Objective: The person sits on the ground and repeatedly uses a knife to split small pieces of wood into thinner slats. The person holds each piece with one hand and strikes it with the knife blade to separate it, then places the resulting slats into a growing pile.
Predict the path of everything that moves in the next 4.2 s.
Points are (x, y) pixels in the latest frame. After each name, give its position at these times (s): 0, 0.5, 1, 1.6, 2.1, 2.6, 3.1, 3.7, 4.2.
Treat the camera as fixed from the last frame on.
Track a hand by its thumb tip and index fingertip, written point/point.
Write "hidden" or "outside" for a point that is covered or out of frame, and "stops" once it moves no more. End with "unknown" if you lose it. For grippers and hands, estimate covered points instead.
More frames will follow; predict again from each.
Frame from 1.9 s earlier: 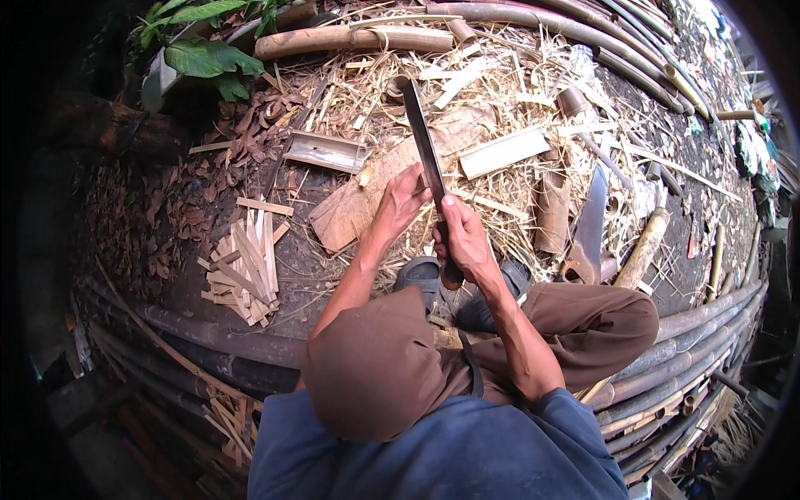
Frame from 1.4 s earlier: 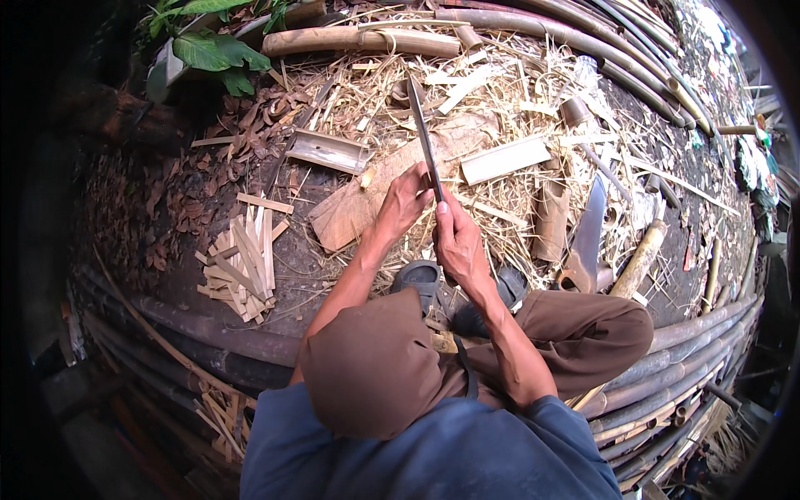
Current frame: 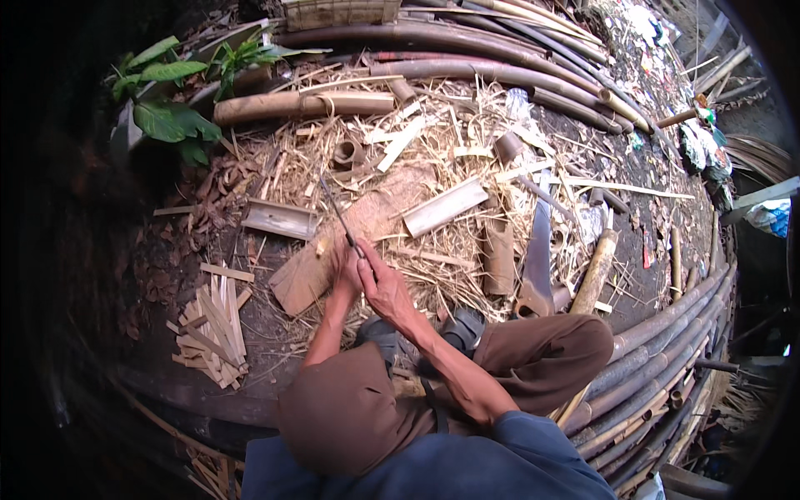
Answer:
long knife with black handle: (346, 227) (344, 210) (382, 223) (356, 223) (361, 248) (368, 255) (358, 256) (370, 281) (322, 284)
flat bamboo slat: (351, 244) (349, 218) (377, 226) (367, 218) (372, 248) (386, 223) (378, 221) (313, 244) (310, 257)
left hand: (366, 257)/(359, 243) (328, 318)/(321, 307) (344, 318)/(342, 311) (340, 341)/(337, 333) (327, 258)/(310, 234) (401, 215)/(405, 209) (391, 198)/(388, 198) (275, 232)/(278, 224) (284, 255)/(295, 259)
right hand: (366, 262)/(367, 235) (363, 249)/(372, 225) (378, 273)/(383, 263) (367, 274)/(375, 260) (369, 287)/(377, 276) (381, 283)/(384, 270) (381, 279)/(382, 264) (382, 319)/(390, 301) (358, 309)/(362, 305)

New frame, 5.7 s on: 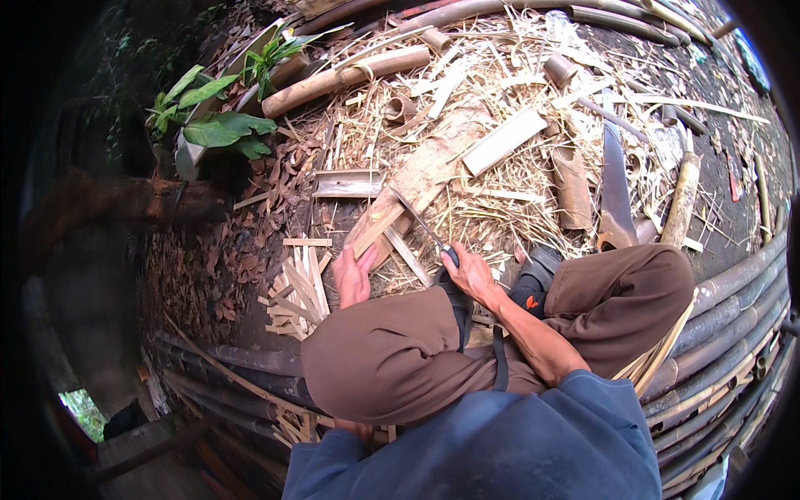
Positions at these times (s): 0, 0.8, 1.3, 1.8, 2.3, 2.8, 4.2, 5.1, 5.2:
long knife with black handle: (425, 227) (414, 226) (430, 221) (434, 219) (441, 220) (443, 218) (476, 234) (444, 210) (451, 204)
flat bamboo slat: (376, 231) (372, 217) (381, 211) (382, 204) (374, 224) (337, 254) (397, 219) (288, 302) (294, 299)
left hand: (342, 245)/(355, 242) (348, 215)/(359, 223) (349, 212)/(361, 216) (352, 209)/(365, 215) (367, 235)/(378, 227) (350, 282)/(340, 274) (378, 263)/(377, 250) (305, 302)/(306, 304) (325, 290)/(326, 290)
right hand: (441, 258)/(451, 252) (430, 252)/(441, 248) (441, 248)/(453, 247) (445, 250)/(453, 249) (460, 242)/(462, 249) (460, 246)/(467, 250) (418, 195)/(420, 191) (480, 228)/(488, 217) (485, 228)/(495, 208)

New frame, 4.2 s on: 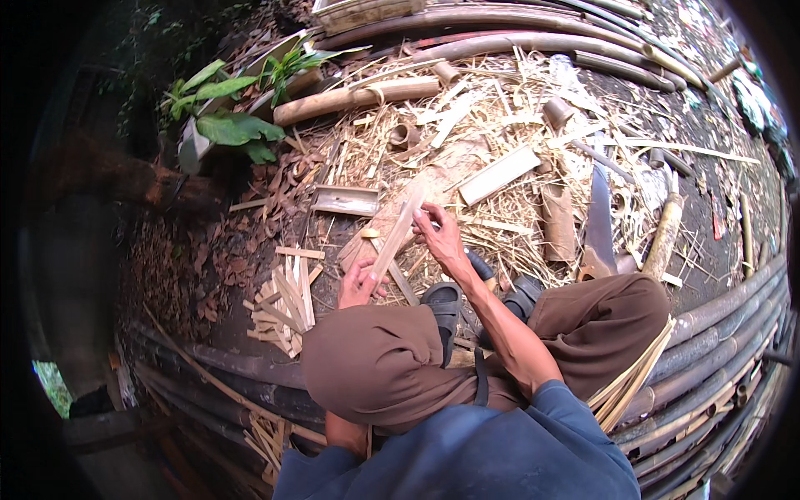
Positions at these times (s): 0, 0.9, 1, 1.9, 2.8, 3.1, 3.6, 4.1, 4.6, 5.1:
long knife with black handle: (470, 256) (441, 232) (448, 228) (445, 245) (396, 247) (421, 242) (431, 239) (407, 242) (422, 212) (437, 204)
flat bamboo slat: (398, 234) (277, 303) (282, 300) hidden hidden hidden hidden hidden hidden hidden
flat bamboo slat: (399, 278) (399, 278) (399, 278) (368, 239) (360, 231) (377, 228) (382, 221) (382, 231) (395, 220) (374, 234)
left hand: (374, 273)/(374, 261) (294, 306)/(294, 307) (315, 296)/(315, 296) (377, 237)/(373, 232) (341, 226)/(357, 233) (344, 229)/(361, 236) (380, 216)/(364, 208) (388, 247)/(389, 241) (397, 229)/(391, 211) (375, 235)/(386, 231)
right hand: (421, 213)/(422, 211) (473, 252)/(481, 243) (477, 253)/(488, 236) (459, 281)/(465, 269) (411, 277)/(420, 282) (424, 270)/(432, 275) (440, 264)/(446, 279) (444, 256)/(453, 247) (409, 231)/(413, 212) (436, 237)/(436, 247)

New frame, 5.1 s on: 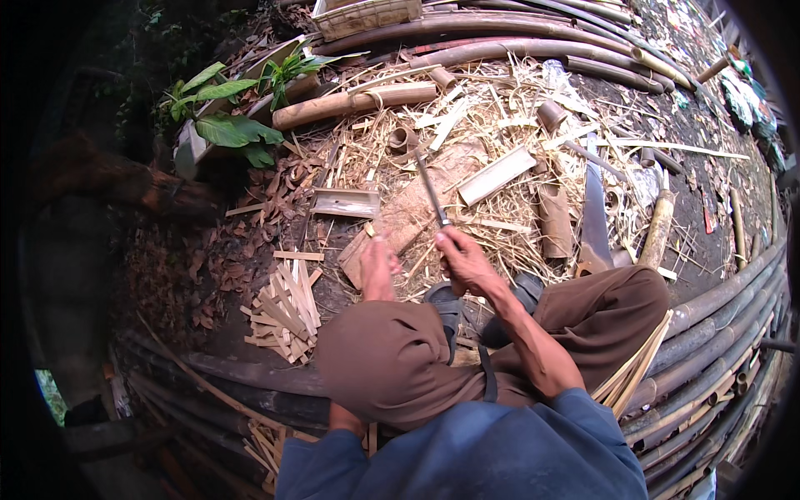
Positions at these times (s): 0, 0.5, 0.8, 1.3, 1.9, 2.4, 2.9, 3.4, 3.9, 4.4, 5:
long knife with black handle: (435, 204) (442, 235) (474, 215) (433, 189) (421, 201) (422, 202) (417, 194) (417, 190) (415, 177) (393, 189) (413, 174)
flat bamboo slat: (372, 236) (340, 224) (365, 217) (394, 196) (418, 207) (419, 209) (420, 206) (425, 206) (423, 215) (405, 203) (413, 183)
left hand: (373, 238)/(384, 234) (350, 221)/(347, 213) (358, 211)/(354, 202) (387, 196)/(404, 192) (407, 197)/(420, 210) (409, 196)/(422, 209) (408, 196)/(425, 206) (410, 193)/(426, 201) (392, 203)/(389, 194) (379, 259)/(381, 256) (382, 273)/(386, 271)
right hand: (436, 237)/(435, 247) (458, 268)/(458, 241) (470, 253)/(475, 235) (448, 241)/(447, 205) (433, 215)/(431, 238) (434, 217)/(424, 227) (430, 222)/(427, 206) (430, 218)/(428, 200) (427, 212)/(426, 197) (421, 223)/(430, 207) (423, 232)/(429, 221)

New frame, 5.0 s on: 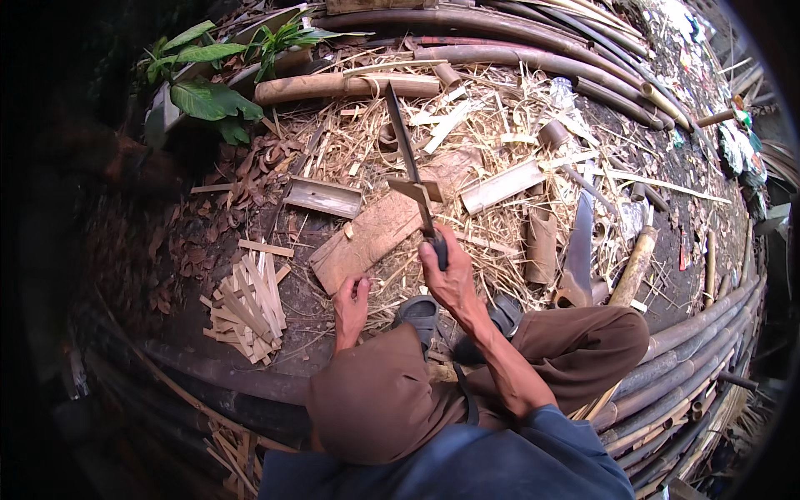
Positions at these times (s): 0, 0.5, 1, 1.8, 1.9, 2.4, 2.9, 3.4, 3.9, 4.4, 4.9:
long knife with black handle: (416, 181) (413, 229) (405, 228) (428, 241) (429, 238) (377, 258) (416, 251) (421, 247) (422, 245) (398, 235) (492, 218)
flat bamboo slat: (415, 191) (424, 216) (416, 205) (334, 162) (339, 196) (369, 228) (378, 215) (378, 214) (380, 208) (380, 196) (376, 244)
left hand: (362, 280)/(366, 277) (366, 277)/(362, 270) (440, 192)/(440, 189) (283, 158)/(283, 143) (305, 185)/(296, 169) (344, 223)/(353, 236) (363, 212)/(366, 228) (359, 206)/(365, 219) (383, 208)/(380, 216) (385, 234)/(388, 223) (371, 288)/(380, 286)
right hand: (419, 248)/(426, 235) (417, 253)/(424, 263) (421, 260)/(427, 250) (435, 280)/(441, 275) (435, 280)/(443, 274) (402, 295)/(408, 292) (417, 280)/(421, 284) (424, 275)/(430, 280) (433, 274)/(435, 280) (434, 277)/(441, 262) (478, 226)/(487, 223)

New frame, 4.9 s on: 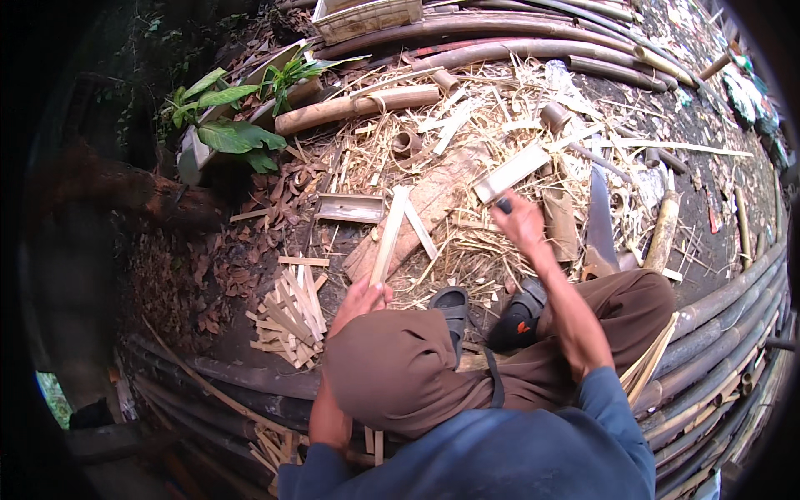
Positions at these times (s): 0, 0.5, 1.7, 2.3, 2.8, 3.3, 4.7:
long knife with black handle: (500, 203) (515, 197) (492, 202) (485, 260) (429, 258) (439, 246) (434, 210)
flat bamboo slat: (389, 237) (389, 247) (308, 296) hidden hidden hidden hidden
thin pale bamboo slat: (419, 226) (419, 226) (419, 226) (390, 186) (394, 220) (391, 219) (424, 219)
left hand: (389, 277)/(398, 275) (378, 282)/(383, 284) (336, 289)/(324, 284) (404, 191)/(389, 183) (365, 216)/(371, 216) (375, 218)/(377, 212) (424, 208)/(436, 222)
right hand: (487, 212)/(497, 208) (505, 200)/(512, 201) (502, 248)/(507, 255) (491, 303)/(498, 309) (449, 285)/(457, 289) (449, 267)/(455, 277) (451, 227)/(449, 252)

